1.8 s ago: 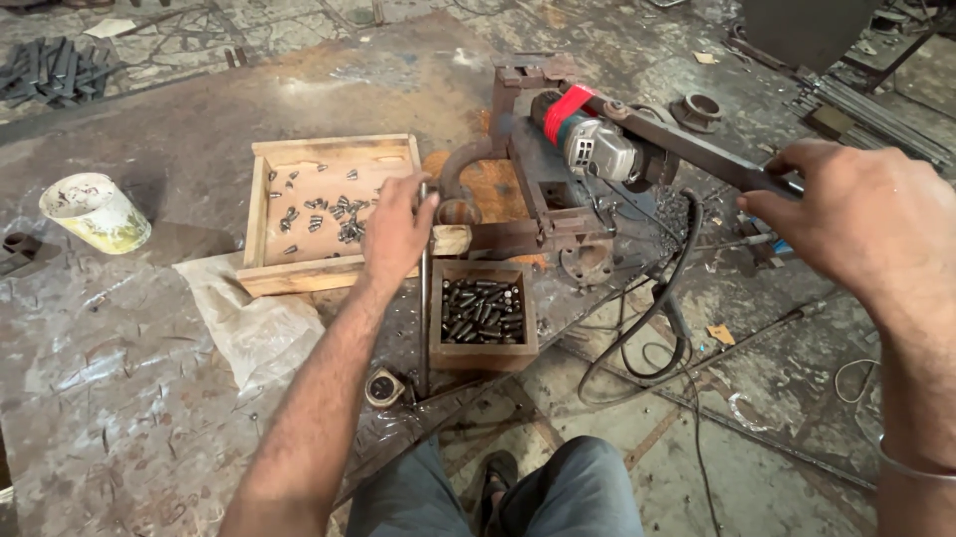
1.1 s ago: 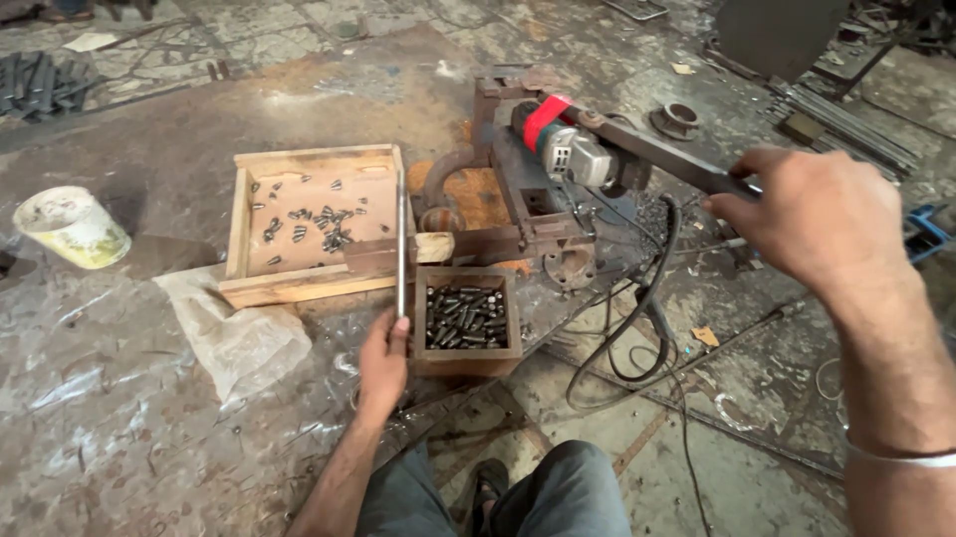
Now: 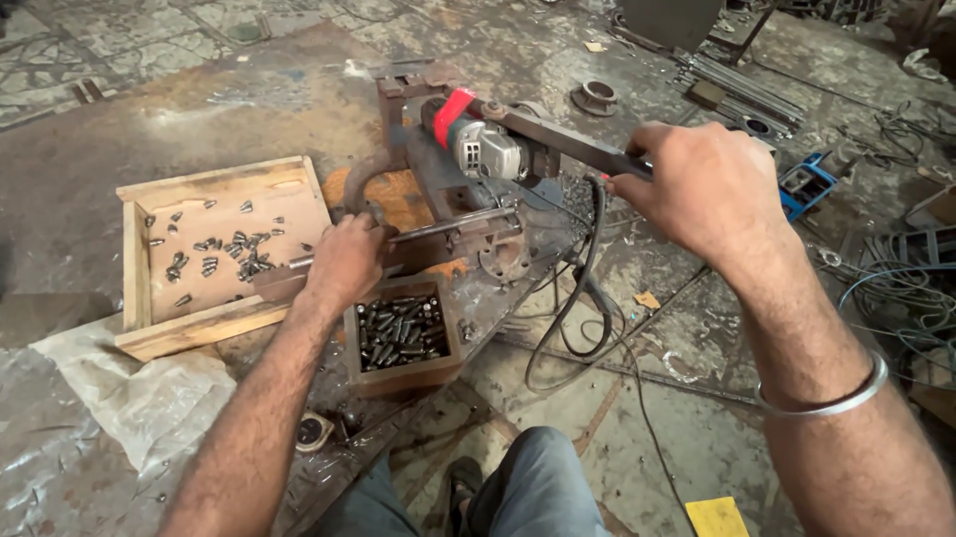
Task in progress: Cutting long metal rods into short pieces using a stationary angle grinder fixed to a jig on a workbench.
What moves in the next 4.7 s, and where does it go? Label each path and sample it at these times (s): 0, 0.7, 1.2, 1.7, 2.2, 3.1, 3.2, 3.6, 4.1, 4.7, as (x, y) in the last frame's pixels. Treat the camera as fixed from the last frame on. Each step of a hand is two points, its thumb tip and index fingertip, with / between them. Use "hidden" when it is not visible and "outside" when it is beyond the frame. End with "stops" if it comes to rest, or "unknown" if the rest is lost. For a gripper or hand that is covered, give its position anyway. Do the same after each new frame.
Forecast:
angle grinder with red tape and lever handle: (497, 149) (485, 178) stops
left hand: (388, 245)/(390, 235) (400, 243)/(389, 246) stops
right hand: (611, 186)/(642, 153) (577, 269)/(603, 249) (576, 277)/(600, 255) (586, 282)/(608, 256) (606, 304)/(617, 280) (618, 313)/(622, 286) (629, 314)/(623, 286) (639, 314)/(621, 287) stops

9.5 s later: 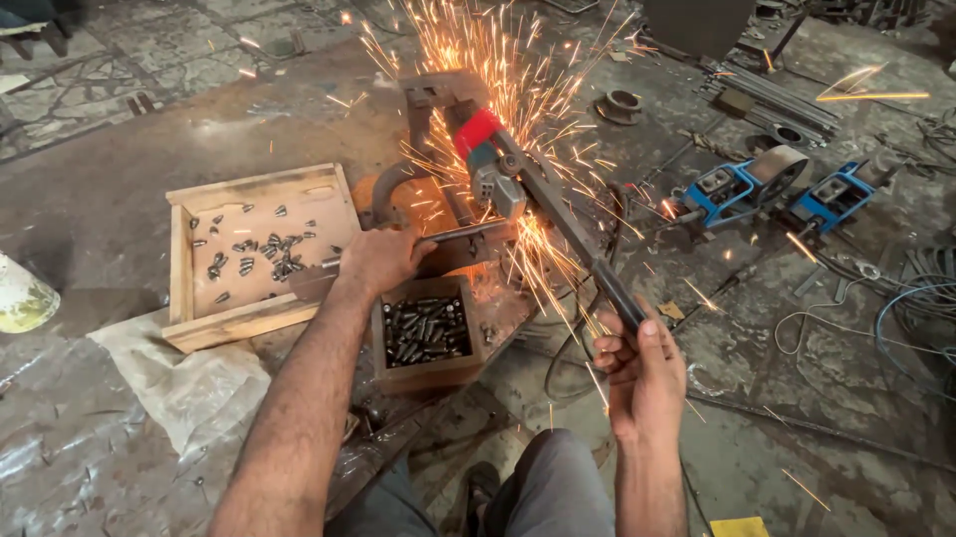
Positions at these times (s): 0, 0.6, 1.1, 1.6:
angle grinder with red tape and lever handle: (506, 182) (507, 186) (515, 165) (522, 149)
left hand: (433, 245)/(414, 244) (432, 246)/(412, 244) (430, 246)/(411, 245) (412, 246)/(400, 240)
right hand: (652, 324)/(636, 300) (650, 327)/(636, 300) (648, 245)/(668, 218) (641, 195)/(675, 173)

